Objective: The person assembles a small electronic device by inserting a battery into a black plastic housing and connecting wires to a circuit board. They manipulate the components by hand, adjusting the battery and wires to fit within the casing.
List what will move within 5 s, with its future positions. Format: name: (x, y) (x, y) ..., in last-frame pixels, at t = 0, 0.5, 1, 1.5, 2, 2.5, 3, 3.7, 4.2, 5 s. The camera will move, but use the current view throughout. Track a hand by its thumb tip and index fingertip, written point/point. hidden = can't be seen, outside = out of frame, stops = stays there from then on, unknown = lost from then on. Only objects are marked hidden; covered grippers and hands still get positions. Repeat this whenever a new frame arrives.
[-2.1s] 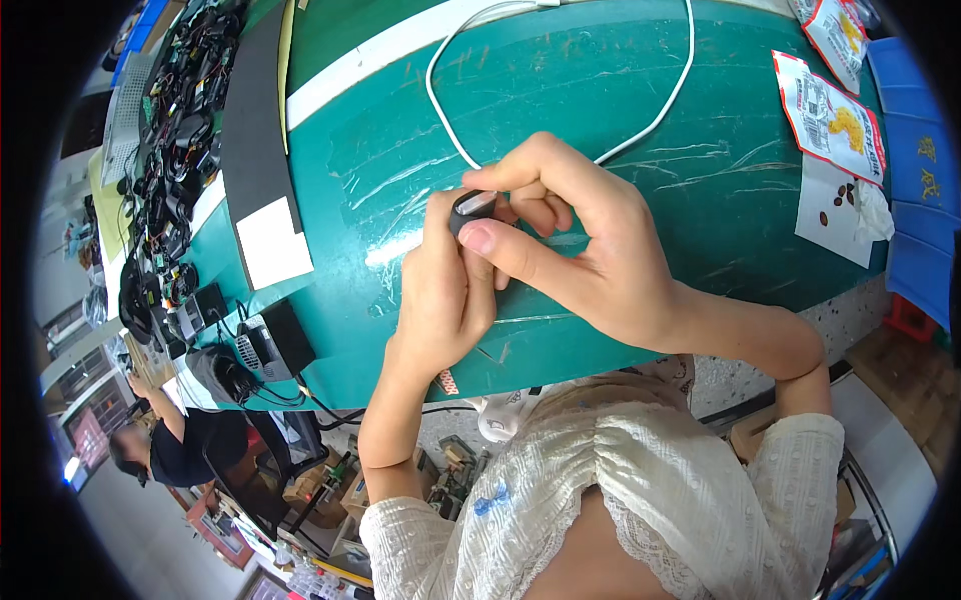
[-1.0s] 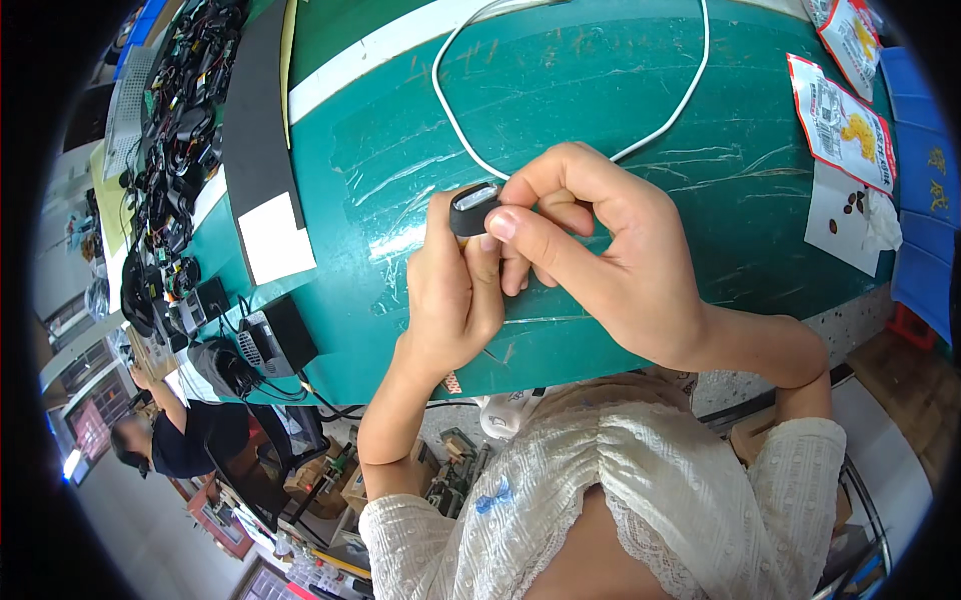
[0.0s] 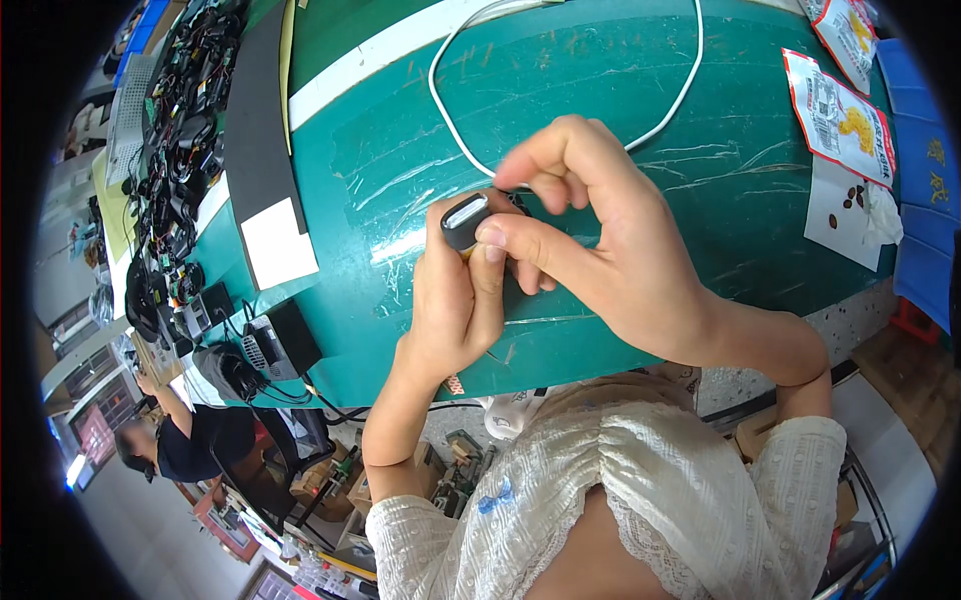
small pouch battery with black foam and yellow tape: (466, 219) (470, 226) (481, 214) (471, 208) (473, 215) (482, 171) (516, 153) (565, 131) (575, 123) (527, 151)
black plastic housing with green circuit board: hidden hidden (516, 238) (516, 238) (516, 238) (516, 238) (516, 238) (516, 238) (516, 238) (479, 243)
black rounded plastic cover shell: hidden hidden (462, 304) (462, 304) (462, 304) (462, 304) (462, 304) (476, 271) (475, 279) (480, 312)
left hand: (494, 236)/(498, 199) (491, 246)/(473, 182) (473, 228)/(444, 195) (472, 222)/(440, 203) (474, 229)/(451, 200) (497, 202)/(469, 160) (489, 204)/(494, 170) (487, 261)/(462, 211) (481, 279)/(438, 239) (474, 232)/(453, 184)
right hand: (507, 219)/(496, 189) (498, 237)/(470, 198) (508, 225)/(488, 193) (499, 222)/(494, 196) (494, 226)/(499, 212) (503, 183)/(485, 160) (492, 214)/(501, 195) (554, 152)/(512, 137) (568, 130)/(558, 109) (543, 157)/(531, 138)

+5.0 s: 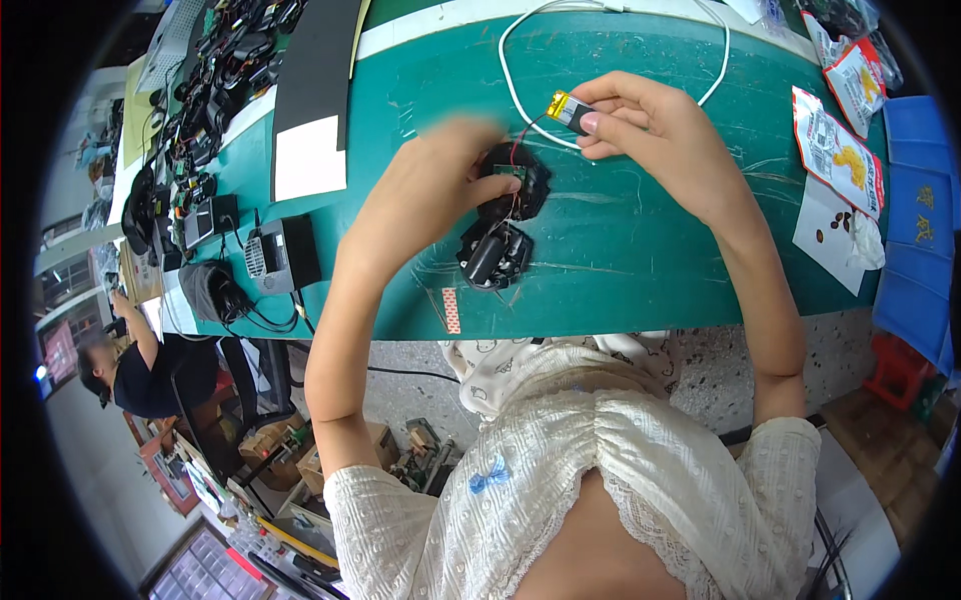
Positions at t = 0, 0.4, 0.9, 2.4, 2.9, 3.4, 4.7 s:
small pouch battery with black foam and yellow tape: (572, 112) (556, 104) (556, 113) (548, 136) (549, 135) (548, 113) (552, 98)
black plastic housing with green circuit board: (514, 181) (488, 103) (527, 124) (534, 122) (535, 123) (534, 122) (543, 122)
black rounded plastic cover shell: (494, 253) (562, 140) hidden (600, 115) (598, 109) hidden hidden
left hand: (505, 179)/(497, 134) (499, 98)/(489, 76) (537, 138)/(527, 73) (529, 143)/(534, 89) (531, 143)/(539, 91) (547, 144)/(542, 84) (561, 150)/(534, 73)
right hand: (586, 117)/(576, 106) (575, 124)/(577, 94) (584, 138)/(587, 102) (585, 153)/(578, 115) (570, 157)/(581, 139) (571, 141)/(574, 109) (582, 123)/(573, 100)

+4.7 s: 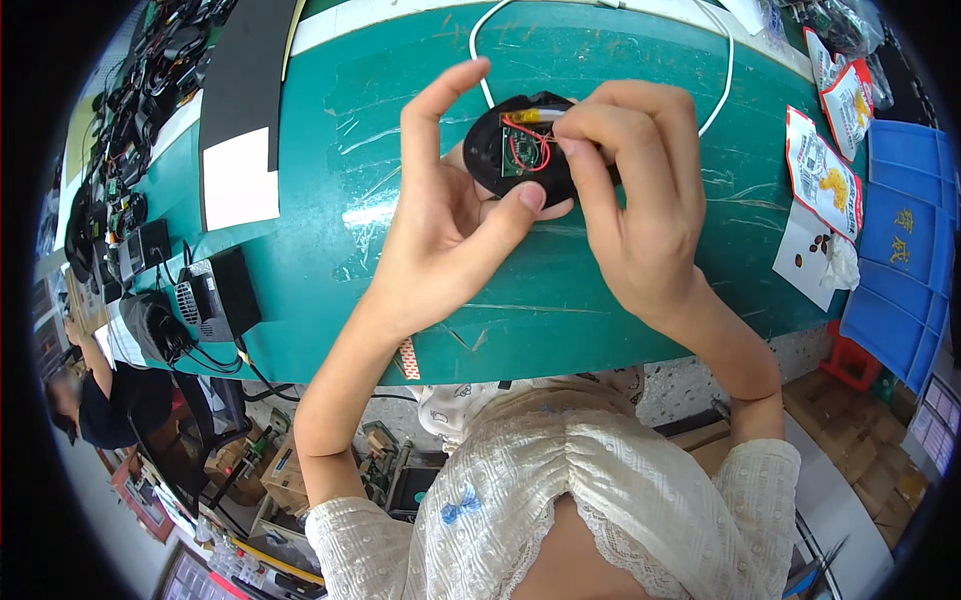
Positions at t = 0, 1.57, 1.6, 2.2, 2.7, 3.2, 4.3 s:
small pouch battery with black foam and yellow tape: (533, 115) (543, 122) (542, 120) (484, 109) (489, 126) (469, 107) (449, 79)
black plastic housing with green circuit board: (521, 150) (530, 150) (528, 150) (495, 144) (503, 158) (485, 142) (461, 105)
black rounded plastic cover shell: hidden hidden hidden (566, 147) (561, 200) (540, 193) (517, 135)
left hand: (541, 185)/(510, 80) (550, 211)/(528, 89) (549, 211)/(526, 88) (450, 97)/(485, 88) (463, 108)/(489, 101) (437, 93)/(470, 87) (414, 68)/(466, 51)
right hand: (565, 145)/(562, 122) (536, 144)/(563, 145) (537, 143)/(565, 143) (578, 121)/(579, 109) (547, 137)/(552, 116) (538, 133)/(514, 117) outside

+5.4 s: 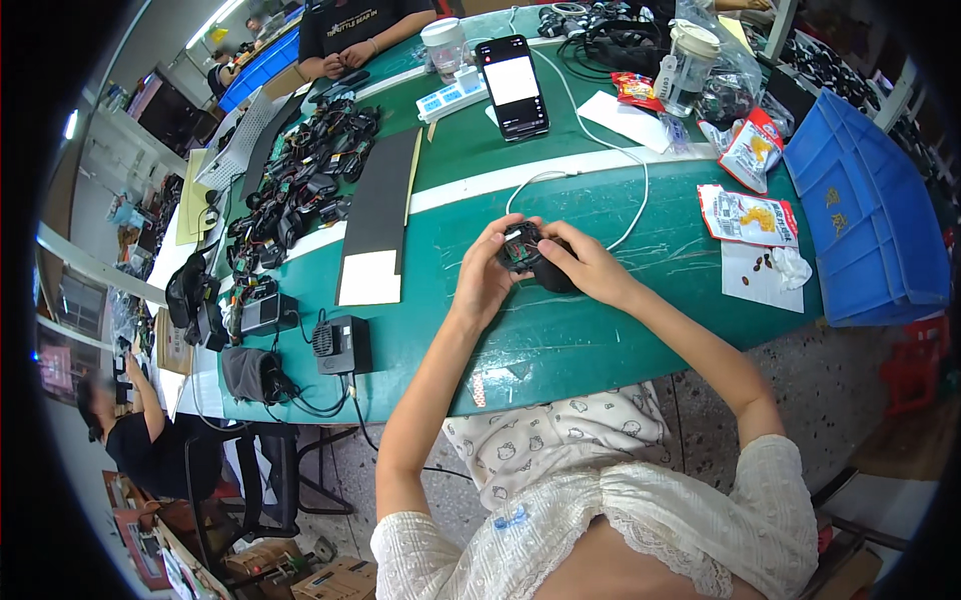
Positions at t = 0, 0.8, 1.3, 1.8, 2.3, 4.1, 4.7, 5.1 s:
small pouch battery with black foam and yellow tape: (512, 235) (500, 233) (515, 239) (520, 241) (510, 241) (529, 276) (530, 276) hidden
black plastic housing with green circuit board: (520, 247) (511, 250) (528, 256) (532, 253) (526, 247) (544, 267) stops
black rounded plastic cover shell: (557, 265) (556, 230) (568, 227) (574, 251) (521, 285) (534, 306) stops
left hand: (497, 230)/(521, 215) (492, 228)/(514, 216) (510, 232)/(531, 225) (521, 242)/(532, 222) (508, 240)/(516, 218) (529, 263)/(524, 251) (530, 265)/(527, 244) (541, 271)/(542, 249)
right hand: (541, 243)/(537, 234) (572, 216)/(558, 205) (586, 205)/(568, 204) (570, 237)/(565, 227) (549, 289)/(544, 285) (552, 258)/(554, 261) (553, 254)/(553, 264) (554, 248)/(551, 267)

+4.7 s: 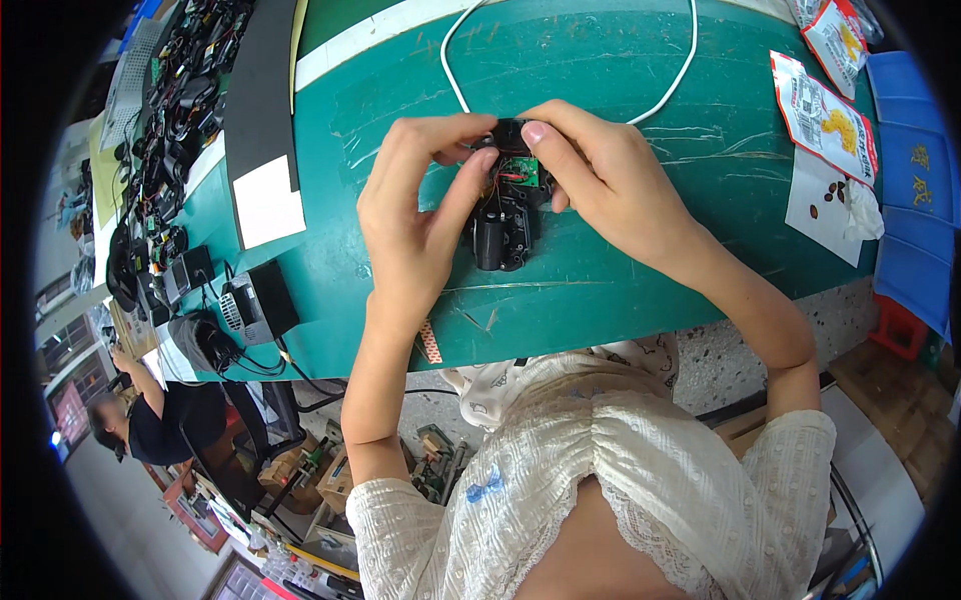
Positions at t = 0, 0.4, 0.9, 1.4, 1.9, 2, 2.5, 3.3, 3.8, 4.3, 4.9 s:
small pouch battery with black foam and yellow tape: (488, 177) hidden hidden hidden hidden hidden (484, 187) (489, 201) (491, 208) (495, 215) (502, 214)
black plastic housing with green circuit board: (517, 162) (518, 160) (514, 164) (516, 159) (509, 155) (507, 157) (507, 172) (514, 177) (514, 181) (510, 184) (518, 171)
left hand: (488, 156)/(478, 123) (508, 167)/(507, 131) (506, 166)/(495, 131) (494, 157)/(480, 125) (480, 158)/(474, 131) (479, 158)/(473, 131) (487, 168)/(476, 148) (489, 174)/(473, 157) (491, 181)/(477, 164) (494, 185)/(476, 170) (497, 191)/(476, 177)
right hand: (530, 136)/(531, 147) (532, 124)/(528, 151) (528, 132)/(521, 139) (529, 130)/(524, 130) (519, 149)/(529, 121) (517, 154)/(529, 126) (515, 160)/(525, 141) (512, 162)/(527, 149) (512, 164)/(524, 156) (513, 170)/(519, 153) (498, 194)/(503, 151)

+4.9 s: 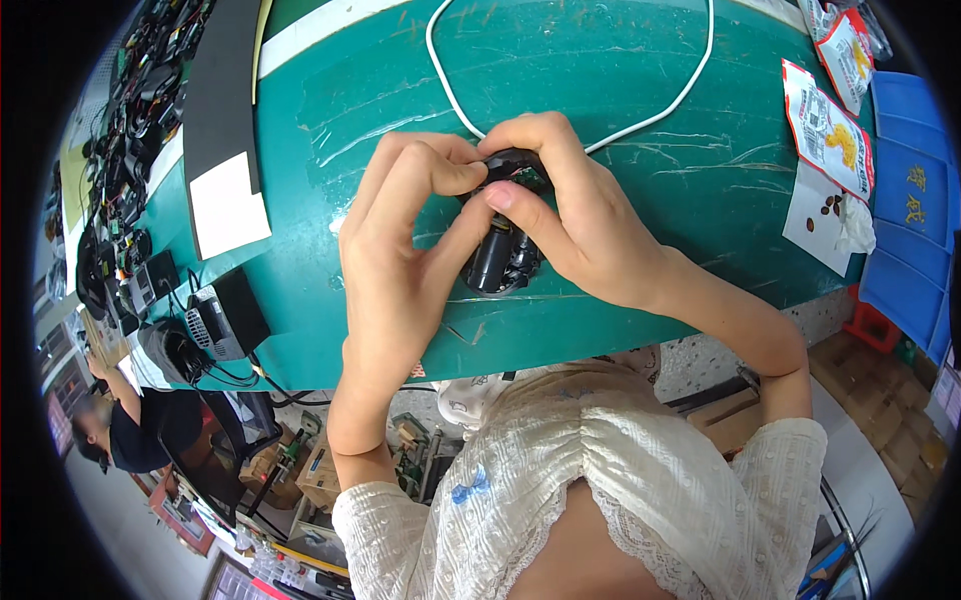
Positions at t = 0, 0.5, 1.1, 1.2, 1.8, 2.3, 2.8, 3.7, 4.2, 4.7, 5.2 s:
small pouch battery with black foam and yellow tape: (494, 225) (503, 226) (493, 270) (499, 259) (526, 263) (519, 226) (503, 191) (505, 195) (507, 203) (505, 190) (503, 182)
black plastic housing with green circuit board: (514, 177) (508, 183) (502, 214) (513, 214) (558, 234) (555, 200) (540, 171) (545, 175) (548, 176) (542, 166) (539, 160)
black rounded plastic cover shell: (499, 258) (499, 258) (499, 289) (506, 284) (514, 271) (522, 259) (522, 277) (506, 269) (513, 251) (519, 241) (512, 240)
left hand: (488, 198)/(466, 183) (493, 203)/(467, 178) (481, 253)/(471, 184) (476, 282)/(463, 163) (568, 286)/(552, 123) (571, 288)/(527, 125) (537, 235)/(488, 114) (547, 241)/(500, 115) (512, 193)/(523, 160) (512, 194)/(511, 158) (521, 199)/(505, 154)
right hand: (490, 202)/(498, 153) (490, 194)/(499, 154) (485, 220)/(488, 177) (493, 228)/(497, 174) (526, 260)/(544, 192) (540, 201)/(551, 146) (561, 145)/(525, 99) (564, 138)/(538, 111) (560, 141)/(538, 115) (557, 159)/(546, 115) (536, 165)/(528, 119)

